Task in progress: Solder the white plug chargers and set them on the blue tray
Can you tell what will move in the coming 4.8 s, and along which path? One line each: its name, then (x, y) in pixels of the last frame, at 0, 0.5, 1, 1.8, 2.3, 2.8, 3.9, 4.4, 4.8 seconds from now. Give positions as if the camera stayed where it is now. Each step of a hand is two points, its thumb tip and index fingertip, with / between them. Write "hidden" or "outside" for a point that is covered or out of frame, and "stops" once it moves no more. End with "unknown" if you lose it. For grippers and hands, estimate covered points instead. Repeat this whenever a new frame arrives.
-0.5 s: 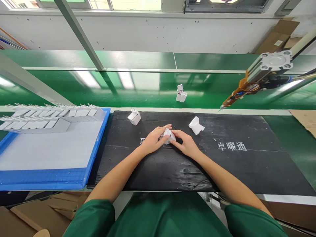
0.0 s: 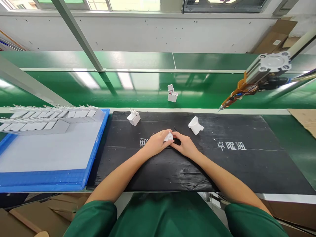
white plug charger: (169, 137) (158, 126) (134, 117) (119, 115) (118, 119) stops
white plug charger: (172, 95) (172, 95) (172, 95) (172, 95) (146, 112) (165, 139) (168, 131) (159, 127) (156, 131)
left hand: (172, 140)/(173, 133) (159, 128)/(158, 120) (127, 111)/(130, 108) (123, 116)/(113, 106) (128, 115)/(120, 104) (164, 136)/(168, 130) (161, 136)/(169, 126) (165, 133)/(162, 125) (163, 130)/(160, 126)
right hand: (169, 142)/(168, 136) (172, 139)/(169, 129) (174, 138)/(170, 132) (149, 105)/(149, 96) (148, 116)/(149, 112) (163, 149)/(164, 138) (163, 138)/(168, 127) (175, 129)/(173, 121) (238, 103)/(253, 91)

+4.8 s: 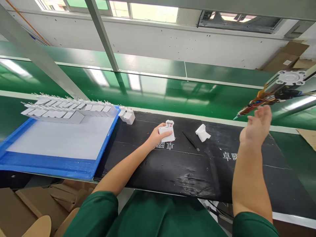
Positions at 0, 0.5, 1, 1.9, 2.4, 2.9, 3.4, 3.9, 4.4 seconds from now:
white plug charger: (167, 132) (169, 134) (169, 131) (171, 132) (174, 138) (172, 133) (167, 131) (164, 132) (166, 129)
orange and silver dispensing gun: (268, 95) (238, 99) (234, 113) (236, 116) (239, 122) (243, 129) (231, 100) (229, 98) (228, 99)
left hand: (173, 132)/(170, 128) (175, 134)/(170, 131) (175, 137)/(173, 130) (177, 137)/(175, 128) (182, 145)/(179, 137) (179, 140)/(176, 133) (172, 134)/(171, 128) (169, 134)/(168, 131) (164, 133)/(168, 118)
right hand: (248, 116)/(264, 106) (206, 119)/(213, 101) (188, 135)/(197, 110) (187, 138)/(195, 113) unknown

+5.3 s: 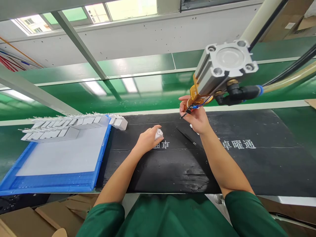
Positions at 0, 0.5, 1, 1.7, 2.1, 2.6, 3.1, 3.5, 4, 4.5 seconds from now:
white plug charger: (121, 123) (121, 123) (116, 121) (120, 124) (119, 130) (115, 135) hidden hidden hidden hidden
white plug charger: (115, 121) (115, 121) (109, 122) (109, 129) (108, 135) (104, 141) hidden hidden hidden hidden
white plug charger: (159, 134) (150, 125) (125, 121) (131, 119) (131, 124) (127, 129) hidden hidden hidden hidden
orange and silver dispensing gun: (200, 91) (204, 91) (199, 92) (201, 90) (201, 91) (201, 90) (203, 90) (191, 109) (193, 105) (195, 103)
left hand: (161, 137)/(160, 128) (153, 126)/(149, 123) (130, 123)/(111, 112) (98, 121)/(120, 109) (96, 126)/(121, 114) (89, 133)/(114, 118) (90, 135)/(65, 129) (96, 131)/(72, 124) (88, 131)/(64, 132) (95, 137)/(93, 140)
right hand: (181, 113)/(179, 100) (181, 113)/(181, 101) (181, 113)/(180, 102) (182, 112)/(182, 100) (182, 113)/(182, 100) (182, 114)/(182, 101) (181, 112)/(182, 101) (184, 110)/(186, 99) (183, 112)/(188, 98) (185, 110)/(189, 96)

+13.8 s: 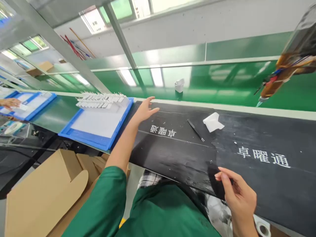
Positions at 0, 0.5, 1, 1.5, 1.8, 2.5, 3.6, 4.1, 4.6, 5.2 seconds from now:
white plug charger: (179, 86) (171, 83) (167, 113) (164, 119) (161, 118) (162, 114) (161, 115) (164, 119) (161, 114) (153, 113)
orange and silver dispensing gun: (289, 63) (289, 63) (289, 63) (289, 63) (289, 63) (209, 69) (218, 81) hidden hidden (221, 71)
left hand: (158, 110)/(155, 99) (176, 88)/(172, 80) (171, 120)/(167, 108) (167, 124)/(172, 120) (168, 127)/(171, 116) (170, 122)/(170, 113) (171, 122)/(171, 115) (174, 126)/(173, 120) (171, 122)/(171, 115) (163, 118)/(164, 117)
right hand: (221, 174)/(218, 169) (219, 169)/(215, 165) (223, 168)/(220, 165) (226, 161)/(227, 157) (269, 104)/(295, 90) (159, 106)/(164, 87) (158, 114)/(166, 93) unknown

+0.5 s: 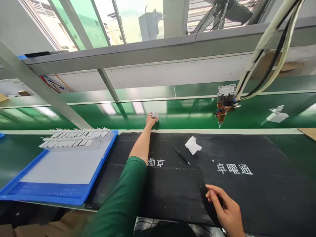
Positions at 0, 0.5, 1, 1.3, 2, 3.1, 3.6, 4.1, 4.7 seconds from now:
white plug charger: (155, 116) (156, 143) (154, 150) (152, 149) (153, 145) (153, 146) (157, 150) (153, 145) (147, 147)
orange and silver dispensing gun: (224, 105) (224, 105) (224, 105) (224, 105) (181, 112) (188, 121) hidden hidden (188, 112)
left hand: (159, 118)/(155, 112) (159, 148)/(153, 138) (156, 153)/(160, 149) (157, 156)/(158, 145) (159, 150)/(157, 142) (160, 151)/(158, 144) (163, 155)/(162, 148) (159, 151)/(159, 144) (152, 149)/(152, 147)
right hand: (210, 192)/(206, 188) (213, 189)/(210, 187) (213, 181)/(213, 177) (223, 128)/(232, 119) (149, 140)/(153, 125) (150, 148)/(154, 129) unknown

